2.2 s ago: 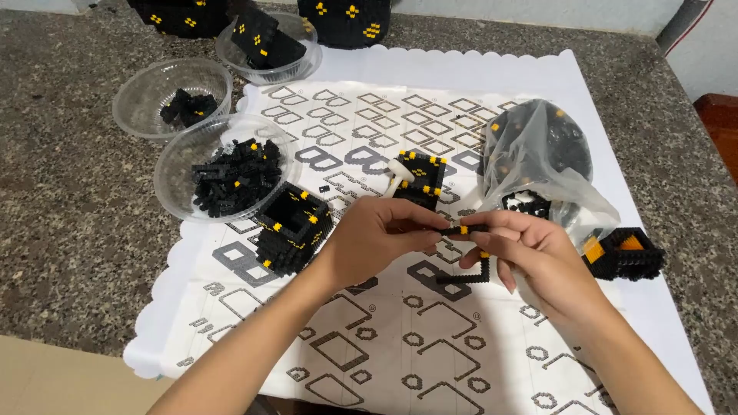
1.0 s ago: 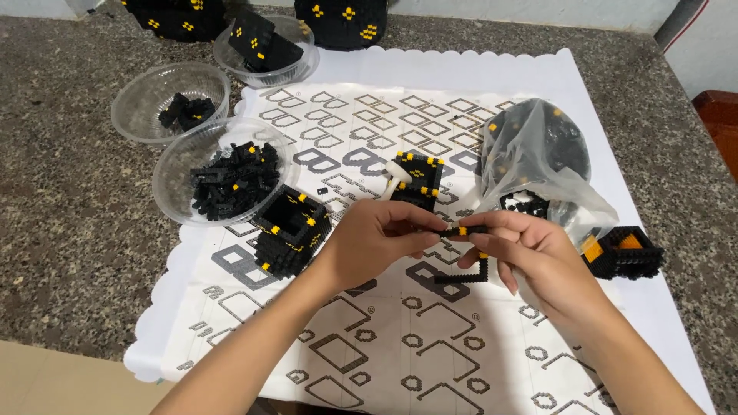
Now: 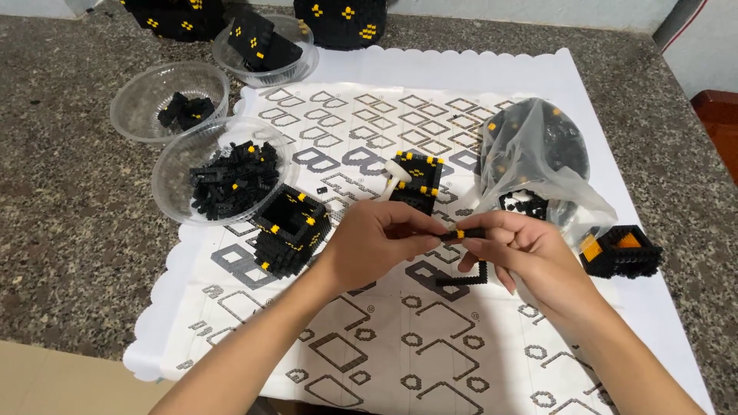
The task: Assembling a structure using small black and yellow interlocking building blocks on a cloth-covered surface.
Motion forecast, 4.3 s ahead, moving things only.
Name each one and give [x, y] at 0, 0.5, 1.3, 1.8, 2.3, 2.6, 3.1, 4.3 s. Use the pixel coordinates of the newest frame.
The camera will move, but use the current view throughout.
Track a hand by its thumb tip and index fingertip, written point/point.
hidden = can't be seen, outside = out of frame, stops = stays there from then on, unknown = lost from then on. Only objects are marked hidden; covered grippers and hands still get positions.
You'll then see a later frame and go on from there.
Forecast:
U-shaped black and yellow block frame: [482, 265] [480, 273] [478, 275] [472, 278] [472, 281] [473, 281] [469, 271] [469, 271]
left hand: [432, 244]/[440, 228] [435, 248]/[443, 238] [432, 253]/[442, 245] [427, 254]/[440, 250] [430, 256]/[441, 254] [430, 256]/[440, 252] [430, 245]/[436, 239] [441, 243]/[440, 236]
right hand: [471, 246]/[457, 226] [457, 252]/[452, 236] [452, 259]/[448, 244] [445, 261]/[444, 245] [439, 264]/[438, 248] [441, 260]/[441, 243] [461, 246]/[446, 231] [457, 247]/[449, 226]

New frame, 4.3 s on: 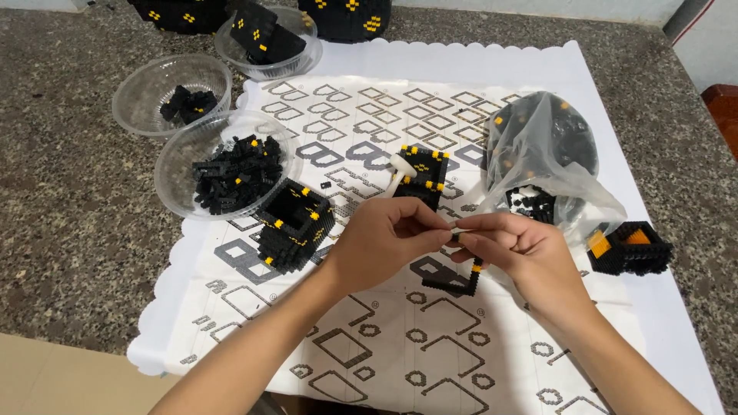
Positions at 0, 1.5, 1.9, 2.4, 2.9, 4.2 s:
U-shaped black and yellow block frame: [476, 267] [476, 269] [471, 263] [459, 254] [466, 255] [469, 251]
small white plastic mallet: hidden hidden hidden [397, 177] [444, 228] [449, 254]
left hand: [448, 239]/[446, 232] [447, 237]/[447, 231] [421, 185]/[414, 169] [396, 193]/[387, 144] [431, 236]/[431, 231] [439, 260]/[440, 257]
right hand: [464, 243]/[455, 221] [466, 244]/[455, 220] [459, 239]/[454, 225] [453, 291]/[451, 226] [458, 293]/[450, 230] [468, 263]/[443, 224]

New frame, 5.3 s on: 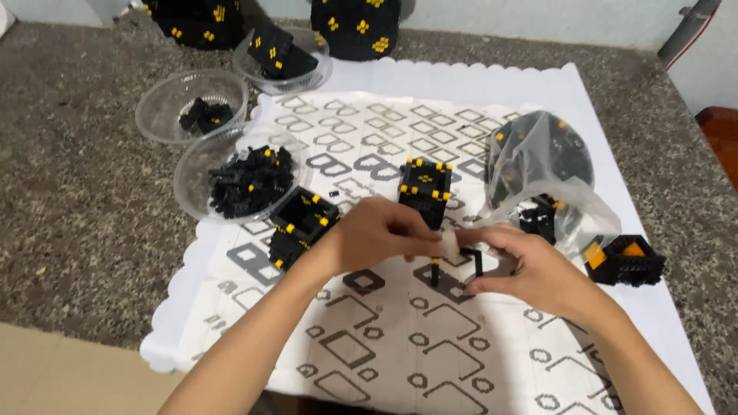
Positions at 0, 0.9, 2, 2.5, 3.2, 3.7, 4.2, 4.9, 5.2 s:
small white plastic mallet: [447, 244] [439, 238] [446, 253] [444, 242] [440, 235] [433, 215] [407, 184] stops
left hand: [437, 252]/[436, 250] [435, 241]/[427, 244] [440, 258]/[436, 259] [444, 250]/[436, 251] [442, 239]/[432, 247] [430, 219]/[424, 214] [410, 195]/[400, 207] [418, 193]/[397, 193] [430, 216]/[432, 222]
right hand: [463, 292]/[454, 241] [478, 281]/[466, 236] [484, 256]/[469, 246] [482, 260]/[467, 248] [482, 260]/[468, 242] [483, 259]/[469, 248] [482, 259]/[468, 244] [530, 211]/[524, 230] [534, 220]/[538, 200]

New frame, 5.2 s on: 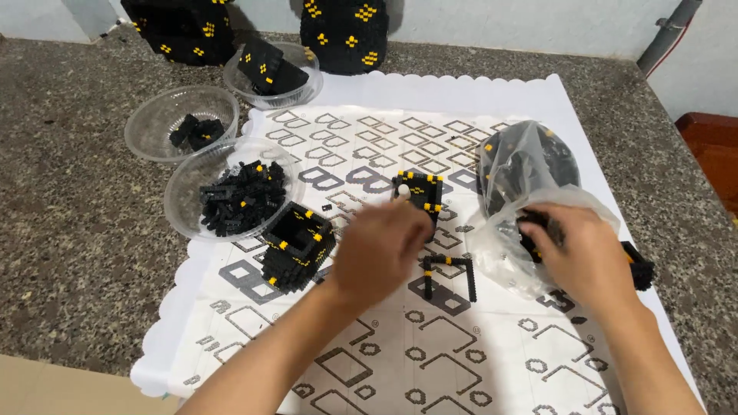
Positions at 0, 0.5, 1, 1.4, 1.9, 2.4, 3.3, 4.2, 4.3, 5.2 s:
U-shaped black and yellow block frame: [449, 261] [454, 261] [455, 263] [455, 263] [454, 264] [454, 264] [447, 266] [451, 269] [446, 268] [470, 230]
left hand: [421, 228]/[423, 233] [444, 267]/[445, 259] [446, 267]/[447, 262] [446, 267]/[447, 263] [446, 269]/[448, 263] [445, 269]/[445, 266] [435, 269]/[440, 258] [452, 264]/[454, 254] [449, 252]/[454, 244] [427, 226]/[433, 206]
right hand: [523, 228]/[526, 208] [532, 236]/[519, 215] [525, 239]/[518, 211] [531, 240]/[523, 210] [519, 241]/[509, 222] [528, 226]/[522, 213] [525, 214]/[524, 212] [449, 276]/[461, 226] [442, 278]/[457, 229] [476, 258]/[476, 227]

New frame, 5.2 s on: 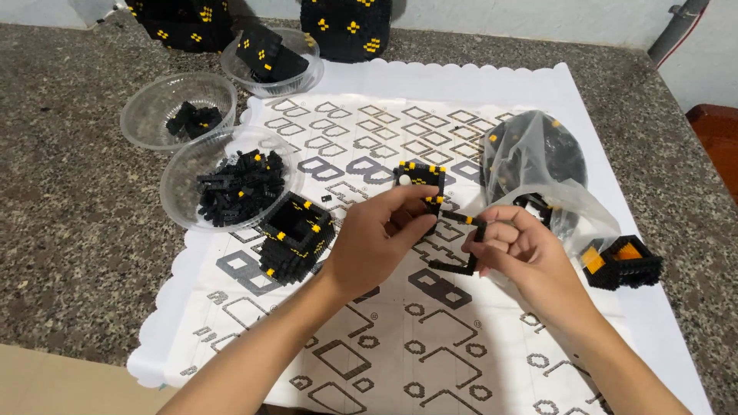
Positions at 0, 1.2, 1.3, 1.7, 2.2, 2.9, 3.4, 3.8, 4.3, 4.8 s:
U-shaped black and yellow block frame: [473, 222] [441, 278] [440, 277] [439, 279] [437, 281] [445, 288] [467, 288] [470, 270] [456, 257] [477, 257]
small white plastic mallet: [404, 182] [404, 182] [404, 182] [404, 182] [404, 182] [404, 182] [404, 182] [404, 182] [403, 186] [444, 237]
left hand: [428, 218]/[434, 198] [443, 237]/[450, 221] [442, 237]/[450, 224] [446, 238]/[452, 225] [444, 244]/[453, 231] [449, 247]/[451, 234] [444, 247]/[446, 235] [418, 201]/[417, 194] [396, 202]/[398, 188] [432, 234]/[427, 252]
right hand: [478, 251]/[479, 219] [454, 254]/[437, 239] [453, 253]/[436, 240] [453, 258]/[437, 246] [449, 265]/[440, 251] [449, 265]/[441, 255] [463, 257]/[448, 250] [460, 247]/[452, 237] [456, 288]/[450, 238] [490, 284]/[465, 238]

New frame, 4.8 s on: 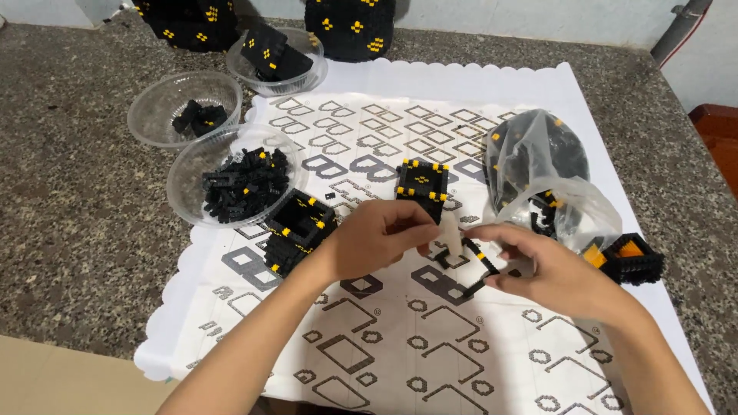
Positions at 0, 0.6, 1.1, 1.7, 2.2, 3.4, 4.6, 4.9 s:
small white plastic mallet: [447, 233] [454, 257] [448, 249] [450, 251] [458, 250] [458, 246] [421, 188] [419, 189]
left hand: [435, 230]/[430, 248] [445, 259]/[444, 260] [444, 249]/[444, 252] [443, 258]/[445, 254] [445, 252]/[454, 249] [446, 250]/[453, 246] [403, 209]/[404, 183] [396, 209]/[406, 185]
right hand: [493, 281]/[468, 236] [494, 280]/[467, 238] [495, 278]/[465, 238] [495, 278]/[464, 237] [494, 278]/[465, 237] [498, 279]/[466, 242] [535, 248]/[497, 233] [564, 197]/[567, 183]

